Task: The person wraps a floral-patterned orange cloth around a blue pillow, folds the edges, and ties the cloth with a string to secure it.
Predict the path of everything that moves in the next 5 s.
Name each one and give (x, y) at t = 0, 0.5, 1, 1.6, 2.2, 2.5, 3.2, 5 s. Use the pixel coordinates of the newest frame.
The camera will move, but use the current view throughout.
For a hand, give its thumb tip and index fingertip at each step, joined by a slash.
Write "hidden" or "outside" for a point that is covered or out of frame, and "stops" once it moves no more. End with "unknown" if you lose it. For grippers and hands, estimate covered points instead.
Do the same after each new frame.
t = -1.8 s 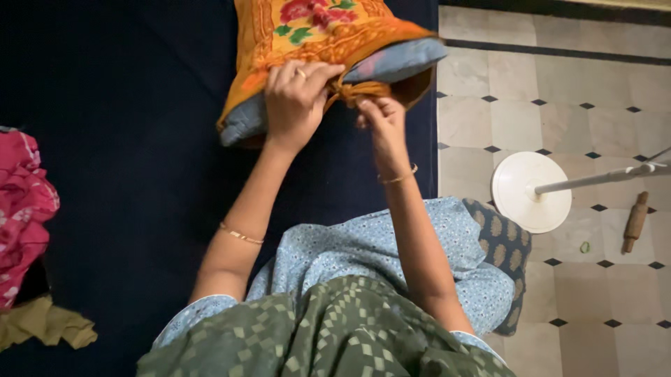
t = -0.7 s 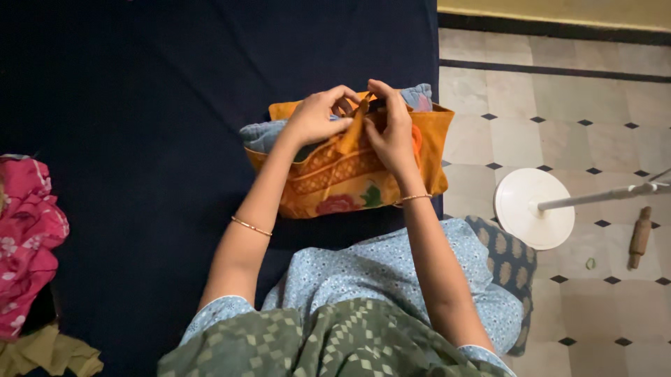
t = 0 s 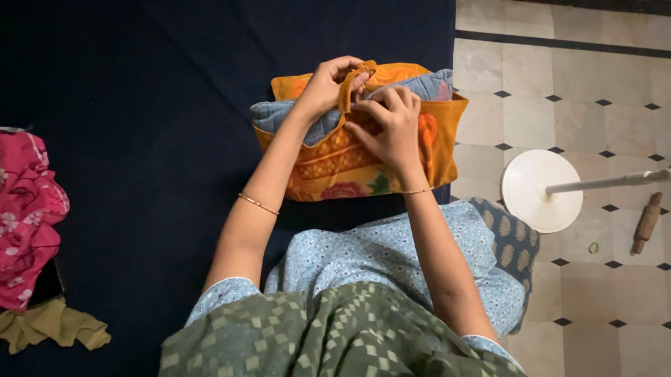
blue pillow in orange floral cover: (359, 134) (359, 135) (354, 136) (356, 137) (356, 135) (357, 137) (356, 131) outside
left hand: (368, 75)/(369, 72) (353, 84)/(349, 79) (349, 100)/(352, 90) (351, 100)/(338, 95) (350, 117)/(349, 111) (340, 107)/(341, 102) (330, 91)/(331, 96) outside
right hand: (351, 124)/(358, 105) (364, 107)/(367, 106) (347, 128)/(352, 117) (359, 121)/(361, 114) (361, 116)/(362, 111) (362, 105)/(366, 95) (332, 101)/(342, 89) outside

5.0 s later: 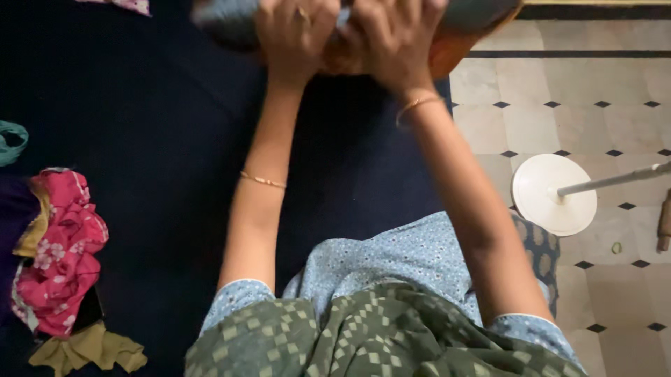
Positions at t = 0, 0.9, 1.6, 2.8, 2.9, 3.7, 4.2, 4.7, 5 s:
blue pillow in orange floral cover: (356, 29) (339, 106) (341, 106) (341, 113) (342, 115) (343, 99) stops
left hand: (326, 2)/(326, 0) (337, 135)/(335, 110) (334, 126)/(333, 112) (338, 134)/(331, 131) (348, 143)/(334, 144) (342, 115)/(340, 114) (350, 98)/(342, 99) (355, 102)/(350, 97) (360, 108)/(357, 108)
right hand: (342, 22)/(362, 9) (351, 125)/(356, 108) (342, 165)/(344, 161) (364, 113)/(369, 112) (362, 112)/(367, 114) (353, 107)/(358, 106) (362, 78)/(364, 80) (370, 89)/(370, 88) (372, 103)/(373, 98)

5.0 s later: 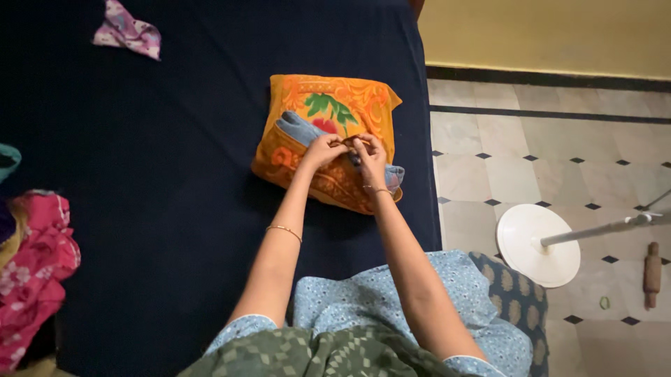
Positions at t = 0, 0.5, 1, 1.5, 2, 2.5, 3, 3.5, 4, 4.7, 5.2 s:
left hand: (346, 146)/(344, 146) (343, 153)/(340, 146) (341, 157)/(340, 150) (336, 147)/(336, 148) (333, 150)/(336, 156) (339, 152)/(338, 159) (340, 149)/(332, 152) (327, 146)/(314, 143) (328, 156)/(334, 162) (342, 162)/(339, 171) (336, 154)/(336, 162)
right hand: (356, 142)/(357, 137) (350, 150)/(350, 148) (348, 147)/(348, 148) (341, 153)/(346, 149) (342, 155)/(347, 149) (341, 158)/(346, 155) (347, 156)/(353, 162) (353, 153)/(358, 163) (350, 156)/(356, 165) (332, 177)/(336, 170) (350, 161)/(348, 159)

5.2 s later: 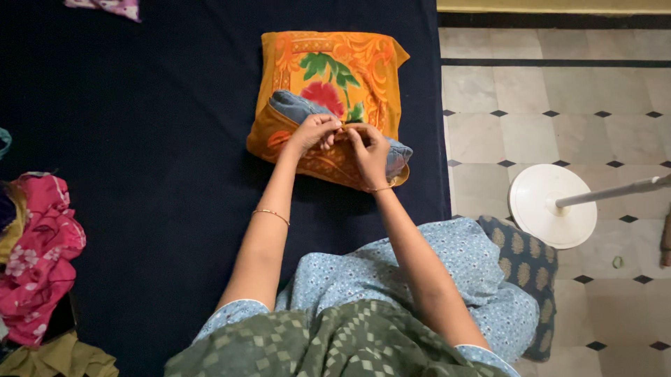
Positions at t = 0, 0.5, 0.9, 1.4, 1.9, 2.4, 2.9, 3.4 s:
left hand: (337, 122)/(338, 130) (328, 123)/(325, 138) (334, 135)/(339, 125) (342, 130)/(338, 126) (339, 129)/(338, 123) (337, 148)/(346, 136) (343, 143)/(339, 138) (336, 141)/(332, 139)
right hand: (351, 130)/(350, 128) (343, 131)/(350, 114) (342, 150)/(346, 133) (372, 132)/(370, 133) (350, 137)/(353, 134) (335, 154)/(345, 150) (339, 153)/(346, 140) (334, 144)/(342, 138)

